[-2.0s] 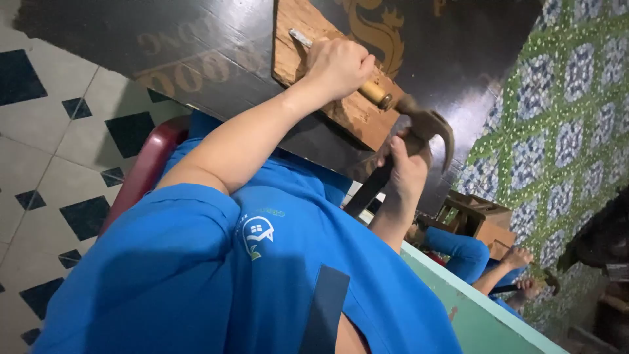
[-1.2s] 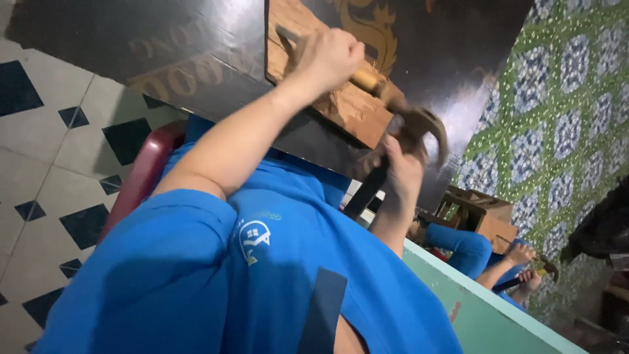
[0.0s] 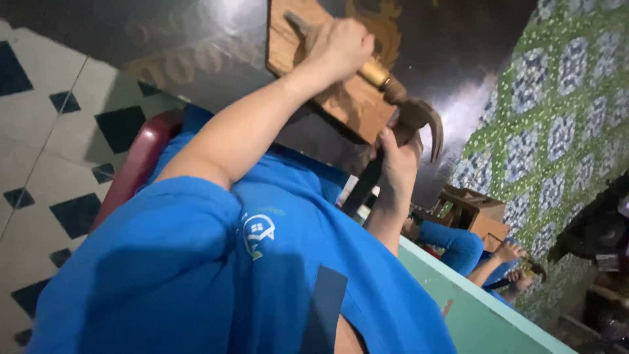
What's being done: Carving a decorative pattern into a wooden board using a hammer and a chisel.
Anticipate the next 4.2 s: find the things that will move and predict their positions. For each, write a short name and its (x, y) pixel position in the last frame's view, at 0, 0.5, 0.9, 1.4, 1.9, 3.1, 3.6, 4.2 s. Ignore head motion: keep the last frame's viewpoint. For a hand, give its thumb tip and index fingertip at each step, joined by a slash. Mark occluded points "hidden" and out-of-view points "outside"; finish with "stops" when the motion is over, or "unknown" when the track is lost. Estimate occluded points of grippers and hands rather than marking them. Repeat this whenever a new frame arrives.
wooden-handled chisel: (342, 54) (340, 42) (337, 42) (335, 41) (345, 49) (345, 44) (349, 59) (343, 45)
left hand: (369, 35)/(355, 47) (366, 17)/(346, 39) (364, 18)/(344, 42) (362, 17)/(348, 42) (372, 30)/(353, 53) (376, 28)/(357, 48) (382, 44)/(364, 66) (375, 28)/(356, 49)
right hand: (383, 125)/(388, 127) (374, 126)/(376, 129) (385, 118)/(392, 136) (393, 122)/(399, 125) (389, 120)/(393, 130) (385, 119)/(391, 120) (399, 124)/(401, 125) (389, 118)/(396, 120)

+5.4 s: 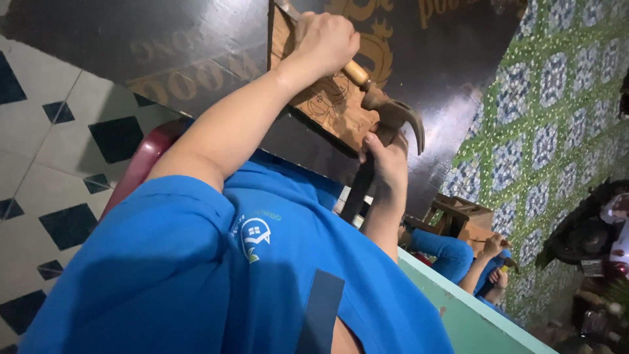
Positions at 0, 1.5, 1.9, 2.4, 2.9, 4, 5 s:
claw hammer with dark handle: (381, 143) (379, 144) (390, 146) (380, 133) (393, 161) (395, 178) (380, 175)
wooden-handled chisel: (324, 44) (326, 42) (330, 46) (317, 34) (336, 74) (342, 93) (326, 94)
left hand: (354, 29)/(335, 52) (352, 21)/(334, 50) (357, 25)/(334, 47) (344, 12)/(324, 35) (363, 57)/(342, 81) (373, 82)/(346, 105) (356, 86)/(336, 109)
right hand: (364, 133)/(369, 133) (364, 127)/(360, 149) (382, 128)/(387, 129) (367, 115)/(377, 120) (381, 144)/(378, 156) (425, 171)/(390, 158) (408, 163)/(372, 162)

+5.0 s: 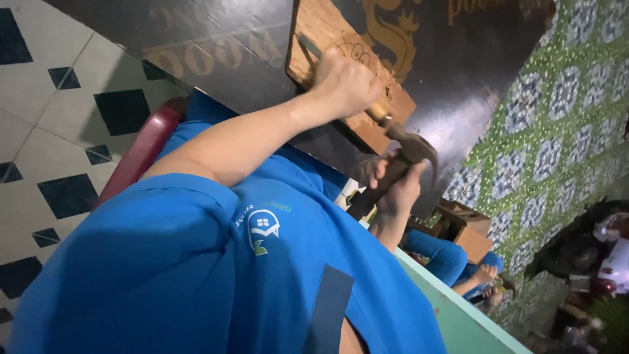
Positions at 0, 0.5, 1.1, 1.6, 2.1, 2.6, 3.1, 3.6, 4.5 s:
claw hammer with dark handle: (395, 171) (392, 167) (391, 162) (401, 170) (395, 168) (419, 155) (427, 167) (412, 161) (409, 145)
wooden-handled chisel: (347, 82) (341, 77) (335, 73) (349, 81) (345, 77) (362, 64) (366, 72) (363, 68) (356, 50)
left hand: (379, 77)/(355, 99) (371, 70)/(348, 94) (365, 68)/(345, 95) (378, 74)/(352, 98) (372, 71)/(347, 93) (375, 92)/(386, 70) (369, 80)/(393, 66) (367, 72)/(392, 66) (362, 56)/(380, 52)
right hand: (425, 161)/(388, 156) (419, 153)/(385, 151) (413, 150)/(379, 151) (428, 163)/(394, 158) (420, 162)/(388, 154) (412, 140)/(406, 144) (432, 147)/(475, 136) (415, 141)/(444, 123) (414, 125)/(449, 106)

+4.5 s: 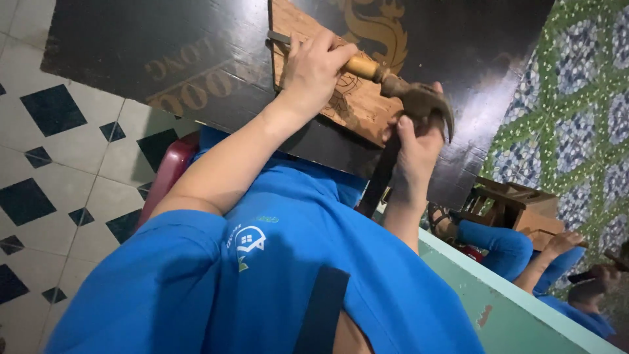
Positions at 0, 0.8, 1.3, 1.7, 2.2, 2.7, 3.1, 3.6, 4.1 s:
claw hammer with dark handle: (403, 136) (414, 137) (407, 136) (403, 143) (405, 144) (438, 151) (420, 145) (448, 149) (434, 136)
wooden-handled chisel: (328, 55) (345, 63) (335, 58) (329, 50) (334, 59) (358, 76) (338, 68) (358, 61) (357, 60)
left hand: (336, 59)/(352, 50) (351, 69)/(365, 57) (346, 64)/(361, 56) (336, 51)/(353, 46) (345, 65)/(359, 56) (366, 83)/(380, 75) (349, 73)/(366, 68) (369, 68)/(379, 61) (370, 67)/(379, 60)
right hand: (402, 115)/(438, 87) (418, 114)/(455, 90) (407, 116)/(443, 89) (402, 123)/(442, 95) (414, 123)/(437, 109) (442, 130)/(488, 111) (415, 124)/(454, 92) (455, 130)/(503, 102) (443, 111)/(492, 90)

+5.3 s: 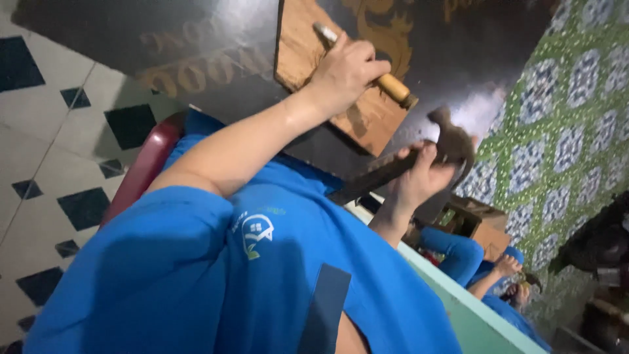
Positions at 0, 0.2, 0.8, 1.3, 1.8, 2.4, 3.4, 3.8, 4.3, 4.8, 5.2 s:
claw hammer with dark handle: (421, 160) (413, 158) (409, 157) (409, 151) (401, 137) (418, 152) (418, 157) (415, 158) (410, 154) (412, 149) (411, 142)
wooden-handled chisel: (367, 65) (362, 60) (364, 63) (359, 55) (343, 36) (362, 55) (371, 64) (357, 50) (364, 47) (360, 44) (356, 44)
left hand: (373, 69)/(379, 71) (372, 70)/(379, 66) (374, 71)/(379, 70) (361, 60)/(375, 59) (356, 48)/(362, 43) (366, 69)/(378, 58) (381, 74)/(388, 68) (367, 67)/(374, 56) (372, 65)/(379, 55) (368, 60)/(378, 50) (362, 52)/(374, 49)
right hand: (436, 147)/(475, 137) (428, 142)/(469, 133) (417, 137)/(416, 140) (419, 131)/(422, 133) (407, 117)/(446, 96) (432, 136)/(444, 128) (435, 136)/(444, 124) (421, 132)/(453, 111) (418, 127)/(452, 107) (423, 125)/(458, 105) (432, 124)/(464, 107)

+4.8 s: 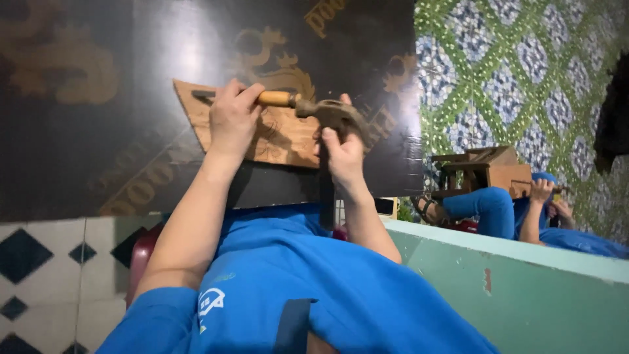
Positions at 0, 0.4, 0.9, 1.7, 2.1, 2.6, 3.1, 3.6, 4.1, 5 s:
claw hammer with dark handle: (331, 149) (329, 144) (355, 147) (327, 148) (352, 145) (337, 136) (337, 146) (330, 140) (324, 137) (330, 142)
wooden-handled chisel: (247, 96) (243, 99) (261, 108) (244, 98) (254, 100) (246, 97) (240, 98) (242, 97) (236, 93) (242, 98)
left hand: (262, 104)/(263, 93) (252, 101)/(257, 94) (263, 108)/(273, 103) (256, 95)/(257, 93) (258, 101)/(264, 95) (257, 101)/(258, 93) (251, 97)/(254, 93) (260, 99)/(259, 91) (249, 95)/(252, 89) (255, 104)/(257, 95)
right hand: (326, 127)/(343, 98) (332, 123)/(351, 96) (358, 127)/(378, 103) (326, 128)/(349, 103) (356, 125)/(371, 105) (341, 114)/(353, 95) (338, 125)/(358, 100) (329, 118)/(349, 92) (320, 116)/(339, 88) (328, 124)/(344, 100)

